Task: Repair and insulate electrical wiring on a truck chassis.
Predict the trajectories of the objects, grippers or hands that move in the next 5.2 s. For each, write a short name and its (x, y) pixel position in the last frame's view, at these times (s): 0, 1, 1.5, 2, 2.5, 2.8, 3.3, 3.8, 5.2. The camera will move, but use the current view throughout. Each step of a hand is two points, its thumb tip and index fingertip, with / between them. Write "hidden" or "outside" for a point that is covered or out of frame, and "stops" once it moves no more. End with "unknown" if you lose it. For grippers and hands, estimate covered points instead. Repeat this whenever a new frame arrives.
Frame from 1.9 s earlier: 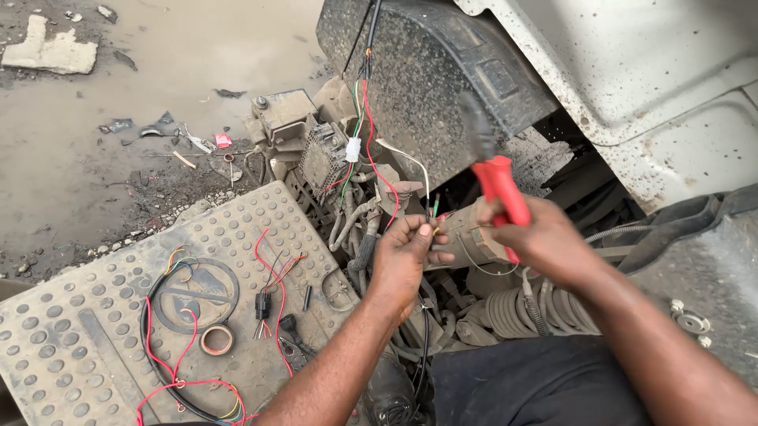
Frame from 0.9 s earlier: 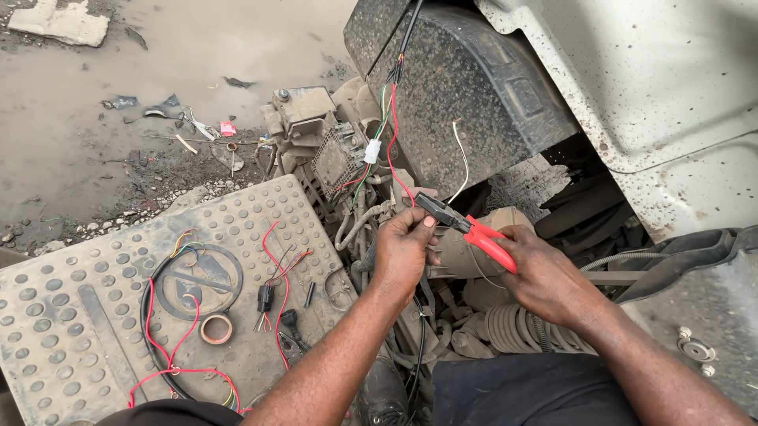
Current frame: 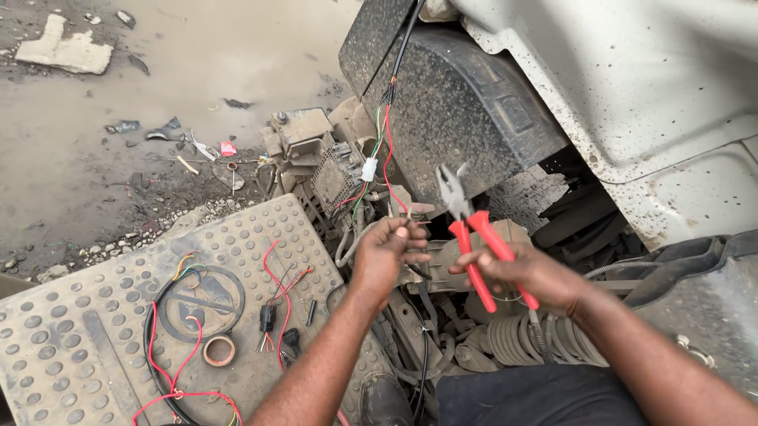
red-handled combination pliers: (471, 230) (459, 247) (465, 255) (468, 254) (472, 255) (472, 251) (462, 245) (474, 256) (462, 287)
black multicore cable with exposed coloured wires: (409, 231) (421, 248) (426, 256) (427, 258) (424, 258) (422, 249) (419, 246) (425, 255) (414, 243)
left hand: (404, 226)/(416, 226) (423, 237)/(429, 246) (429, 246)/(434, 251) (425, 249)/(433, 252) (421, 252)/(426, 255) (420, 240)/(428, 243) (423, 234)/(431, 241) (427, 244)/(432, 251) (399, 230)/(406, 221)
right hand: (481, 259)/(461, 266) (496, 285)/(477, 272) (514, 300)/(479, 299) (512, 291)/(489, 303) (512, 287)/(497, 304) (499, 296)/(474, 295) (493, 290)/(468, 255) (514, 302)/(484, 297) (512, 325)/(471, 303)

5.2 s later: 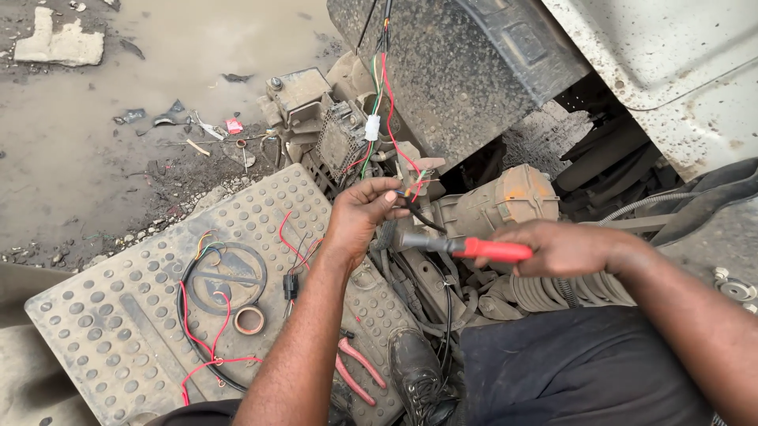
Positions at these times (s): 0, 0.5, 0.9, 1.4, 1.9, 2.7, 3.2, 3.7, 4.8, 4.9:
red-handled combination pliers: (464, 246) (500, 177) (497, 184) (383, 295) hidden hidden (310, 300) stops
black multicore cable with exposed coloured wires: (411, 207) (413, 203) (409, 200) (385, 194) (399, 187) (425, 132) (437, 125) (417, 109) (423, 128) (423, 123)
wiring harness with white connector and red and green wires: (372, 127) (372, 127) (372, 127) (372, 127) (372, 127) (396, 159) (375, 152) (375, 150) (380, 129) (380, 129)
left hand: (394, 195)/(400, 185) (413, 190)/(414, 191) (403, 184)/(405, 179) (383, 186)/(366, 154) (389, 174)/(381, 160) (409, 91)/(411, 96) (400, 88)/(402, 94) (398, 88)/(401, 82) (387, 216)/(386, 217) (400, 230)/(395, 230)
right hand: (519, 278)/(476, 260) (531, 231)/(503, 199) (531, 234)/(503, 202) (406, 321)/(396, 298) (412, 228)/(415, 215) (420, 140)/(418, 128) (433, 127)/(433, 108) (418, 115)/(418, 103) (420, 112)/(422, 100) (422, 110)/(426, 97)

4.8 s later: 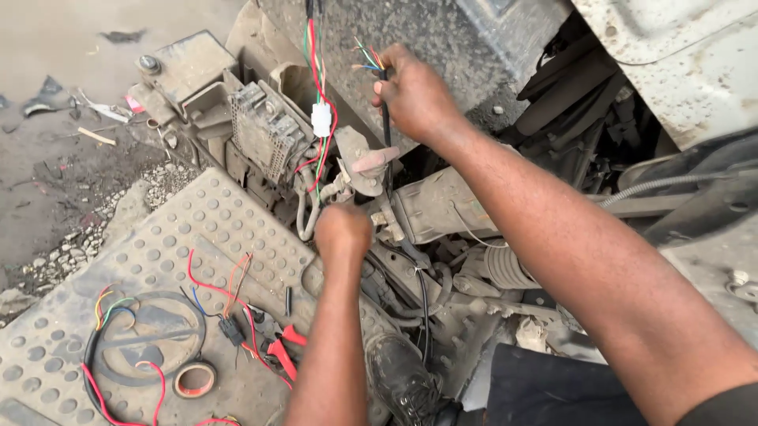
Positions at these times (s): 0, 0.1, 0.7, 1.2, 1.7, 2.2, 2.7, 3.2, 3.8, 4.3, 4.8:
black multicore cable with exposed coloured wires: (385, 101) (385, 93) (406, 177) (403, 192) (413, 160) (393, 201) (377, 226) (387, 229) (414, 157) (382, 92) (363, 92)
left hand: (357, 215)/(356, 214) (375, 227)/(369, 225) (386, 331)/(392, 330) (406, 224)/(395, 217) (409, 189)/(397, 177) (379, 240)/(374, 237) (385, 236)/(373, 240) (391, 229)/(386, 216) (389, 235)/(384, 224) (391, 245)/(387, 243) (388, 248)/(387, 236)
right hand: (378, 84)/(379, 65) (380, 80)/(383, 59) (417, 151)/(409, 136) (397, 167)/(373, 148) (403, 142)/(392, 128) (406, 177)/(398, 173) (451, 289)/(451, 285) (423, 198)/(414, 183) (413, 151)/(415, 155) (374, 70)/(387, 65) (354, 71)/(361, 70)

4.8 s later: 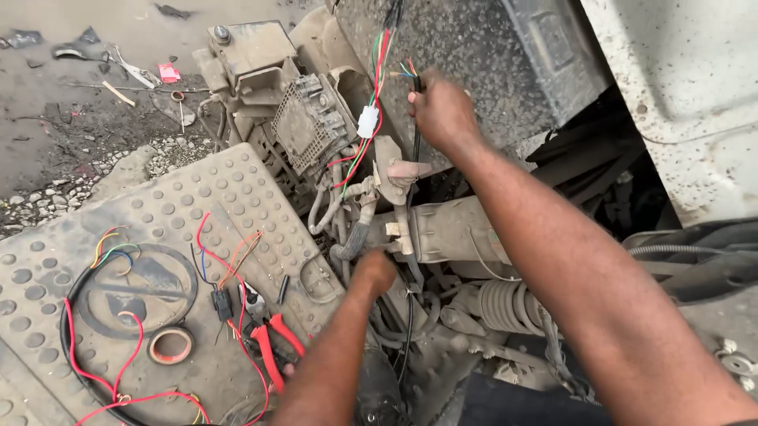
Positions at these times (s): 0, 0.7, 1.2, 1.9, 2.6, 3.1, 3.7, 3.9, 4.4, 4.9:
black multicore cable with exposed coloured wires: (418, 112) (422, 115) (434, 130) (459, 122) (446, 140) (427, 126) (432, 114) stops
wiring harness with white connector and red and green wires: (368, 121) (368, 121) (381, 139) (445, 97) (413, 109) (308, 58) (303, 82) (311, 83) (344, 117) (309, 101)
left hand: (383, 267)/(384, 256) (411, 270)/(405, 263) (402, 58)/(392, 49) (444, 100)/(444, 77) (408, 118)/(415, 92) (309, 95)/(298, 34) (286, 87)/(290, 46) (297, 89)/(300, 43) (302, 121)/(319, 79) (268, 115)/(265, 110)
right hand: (413, 93)/(418, 94) (420, 94)/(426, 93) (432, 117)/(432, 110) (458, 111)/(467, 91) (438, 110)/(442, 94) (420, 134)/(427, 97) (439, 179)/(435, 150) (448, 198)/(439, 174) (558, 343)/(510, 295) (649, 385)/(654, 379)

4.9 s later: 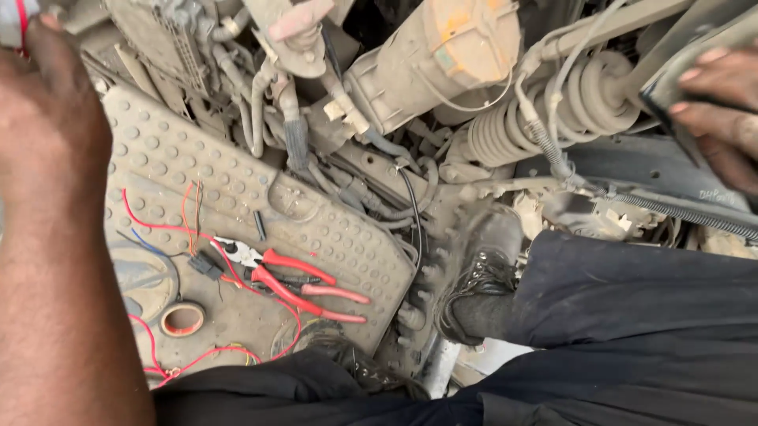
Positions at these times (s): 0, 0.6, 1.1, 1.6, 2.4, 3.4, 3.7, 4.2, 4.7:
red-handled combination pliers: (265, 265) (265, 265) (265, 265) (197, 290) (356, 235) (372, 201) (380, 196) (398, 211) (278, 280)
black multicore cable with exposed coloured wires: (332, 53) (393, 220) (391, 221) outside stops
wiring harness with white connector and red and green wires: (14, 26) outside outside stops
left hand: (53, 77)/(47, 73) outside (14, 124)/outside (22, 140)/(8, 129) (170, 96)/(154, 91) (206, 109)/(182, 97) (200, 111)/(170, 95) (216, 138)/(182, 148) (157, 95)/(138, 96)
right hand: (680, 124)/(683, 115) (392, 236)/(393, 236) (401, 237)/(402, 233) (219, 337)/(210, 295) (368, 255)/(337, 252) (372, 230)/(368, 224) (402, 227)/(398, 210) (440, 226)/(433, 221) (316, 298)/(301, 273)

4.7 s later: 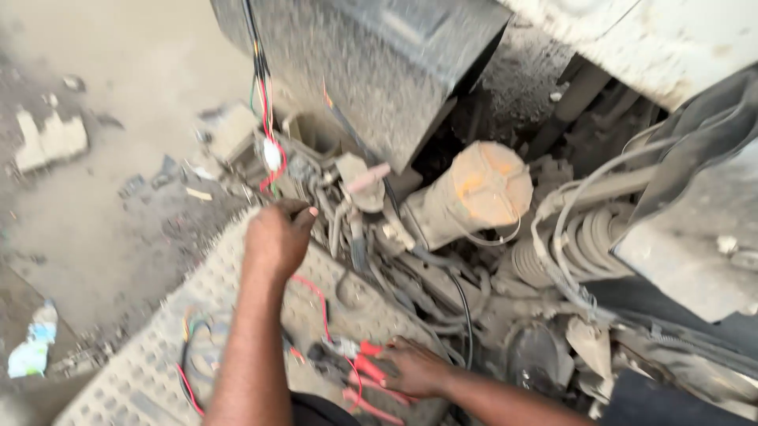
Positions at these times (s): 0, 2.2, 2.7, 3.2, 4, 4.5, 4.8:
red-handled combination pliers: (365, 356) (344, 363) (344, 363) (344, 363) hidden hidden hidden
black multicore cable with exposed coloured wires: (352, 133) (301, 98) (279, 102) (303, 130) (295, 179) (302, 179) (313, 204)
left hand: (318, 212)/(307, 212) (253, 70)/(253, 69) (267, 82)/(252, 77) (299, 116)/(289, 116) (334, 134)/(322, 133) (339, 153)/(330, 153) (339, 176)/(339, 174)
right hand: (394, 382)/(384, 355) (414, 364)/(419, 337) unknown

